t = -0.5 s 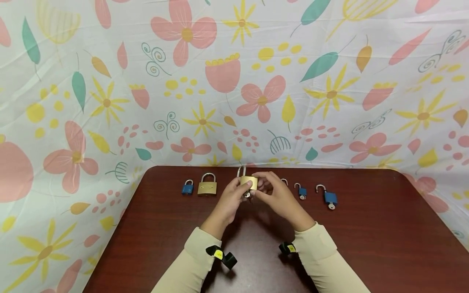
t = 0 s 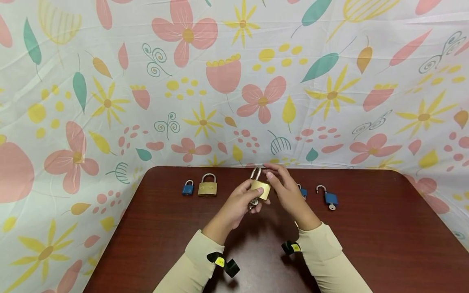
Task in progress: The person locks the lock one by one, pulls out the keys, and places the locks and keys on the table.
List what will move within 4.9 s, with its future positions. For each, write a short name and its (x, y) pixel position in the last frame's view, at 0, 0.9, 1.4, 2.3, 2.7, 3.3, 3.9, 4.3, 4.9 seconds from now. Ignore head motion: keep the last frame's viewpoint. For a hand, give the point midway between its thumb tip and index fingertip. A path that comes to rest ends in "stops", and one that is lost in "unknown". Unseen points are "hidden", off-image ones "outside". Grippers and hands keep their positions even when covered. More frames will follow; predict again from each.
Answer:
medium brass padlock: (260, 189) (257, 189) (257, 188) (256, 188) (257, 188) (257, 186) (244, 174) stops
bunch of silver keys: (254, 203) hidden hidden hidden (249, 200) (256, 202) (248, 190) stops
left hand: (272, 188) (269, 186) (268, 185) (269, 185) (263, 181) (266, 182) (251, 172) stops
right hand: (274, 169) (275, 169) (276, 167) (275, 173) (274, 169) (270, 168) (259, 183) (254, 189) (252, 189)

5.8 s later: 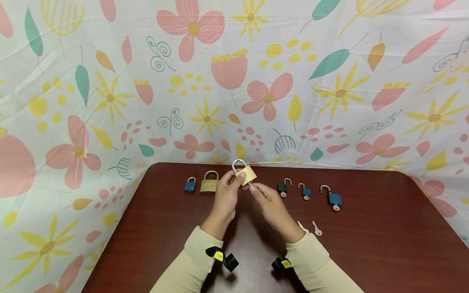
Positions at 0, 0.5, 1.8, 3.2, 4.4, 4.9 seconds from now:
medium brass padlock: (246, 174) (239, 170) (182, 164) (178, 186) stops
bunch of silver keys: (251, 186) (255, 184) (315, 192) (330, 231) stops
left hand: (252, 172) (245, 168) (188, 161) (182, 181) stops
right hand: (255, 188) (261, 187) (319, 191) (338, 229) (335, 221) (322, 208)

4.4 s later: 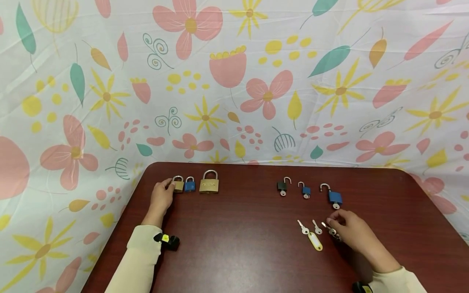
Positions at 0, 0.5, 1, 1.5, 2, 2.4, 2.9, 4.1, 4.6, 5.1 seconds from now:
black padlock: (281, 186) (281, 186) (281, 186) (281, 186) (280, 186) (280, 186) (280, 182) (263, 187) (263, 190) (259, 189)
single silver key: (283, 193) (283, 193) (283, 193) hidden hidden hidden hidden (269, 197) (270, 198) hidden
left hand: (179, 180) (179, 181) (179, 181) (179, 181) (179, 180) (175, 180) (184, 171) (259, 179) (260, 186) (257, 183)
right hand: (335, 220) (322, 207) (298, 192) (288, 186) (286, 187) (286, 187) (284, 183) (272, 183) (270, 184) (266, 187)

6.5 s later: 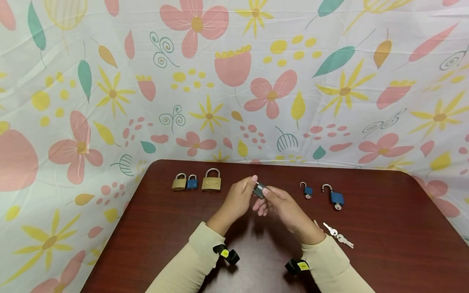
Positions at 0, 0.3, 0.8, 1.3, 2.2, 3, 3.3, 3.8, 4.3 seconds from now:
black padlock: (259, 190) (258, 189) (254, 184) (254, 184) (244, 175) (218, 185) (211, 194) (208, 205) (210, 207)
single silver key: hidden hidden (262, 190) (262, 190) (260, 187) (288, 194) (305, 196) (330, 213) (343, 219)
left hand: (264, 184) (263, 182) (256, 179) (256, 179) (245, 171) (225, 177) (219, 185) (217, 198) (222, 199)
right hand: (267, 193) (266, 193) (271, 187) (270, 189) (267, 188) (297, 195) (315, 201) (339, 213) (351, 220)

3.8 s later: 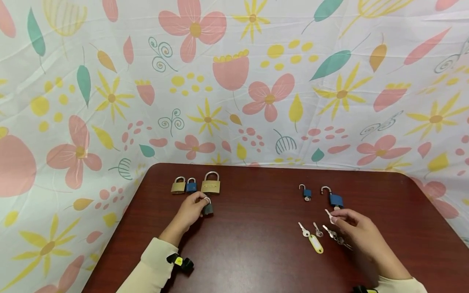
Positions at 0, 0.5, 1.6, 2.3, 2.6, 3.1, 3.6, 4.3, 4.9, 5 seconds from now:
single silver key: (329, 215) (342, 221) (341, 228) (345, 231) stops
small blue padlock: (307, 193) (307, 193) (307, 193) (307, 193) (307, 193) (307, 193) (307, 193) (307, 192) (292, 200) (288, 203)
small silver key: (307, 199) (307, 199) (307, 199) (307, 199) (307, 199) hidden hidden hidden (290, 209) (285, 211)
left hand: (216, 200) (221, 201) (221, 200) (220, 201) (221, 201) (221, 202) (220, 201) (216, 194) (243, 190) (248, 190)
right hand: (338, 215) (350, 222) (350, 228) (342, 215) (329, 204) (315, 192) (309, 193) (310, 196) (293, 200) (289, 204)

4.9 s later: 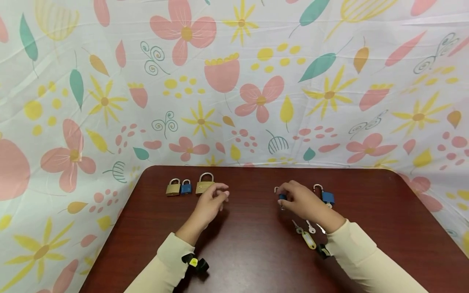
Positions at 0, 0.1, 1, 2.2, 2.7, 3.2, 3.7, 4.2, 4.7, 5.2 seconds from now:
small blue padlock: (282, 197) (278, 200) (257, 214) (251, 200) (254, 200) (254, 200) (253, 200) (251, 196) stops
small silver key: (282, 207) (278, 209) hidden hidden hidden hidden hidden (259, 199) stops
left hand: (236, 190) (242, 189) (258, 205) (254, 197) (254, 197) (256, 197) (257, 197) (254, 194) stops
right hand: (285, 198) (282, 202) (261, 217) (258, 204) (263, 202) (262, 201) (262, 201) (266, 194) stops

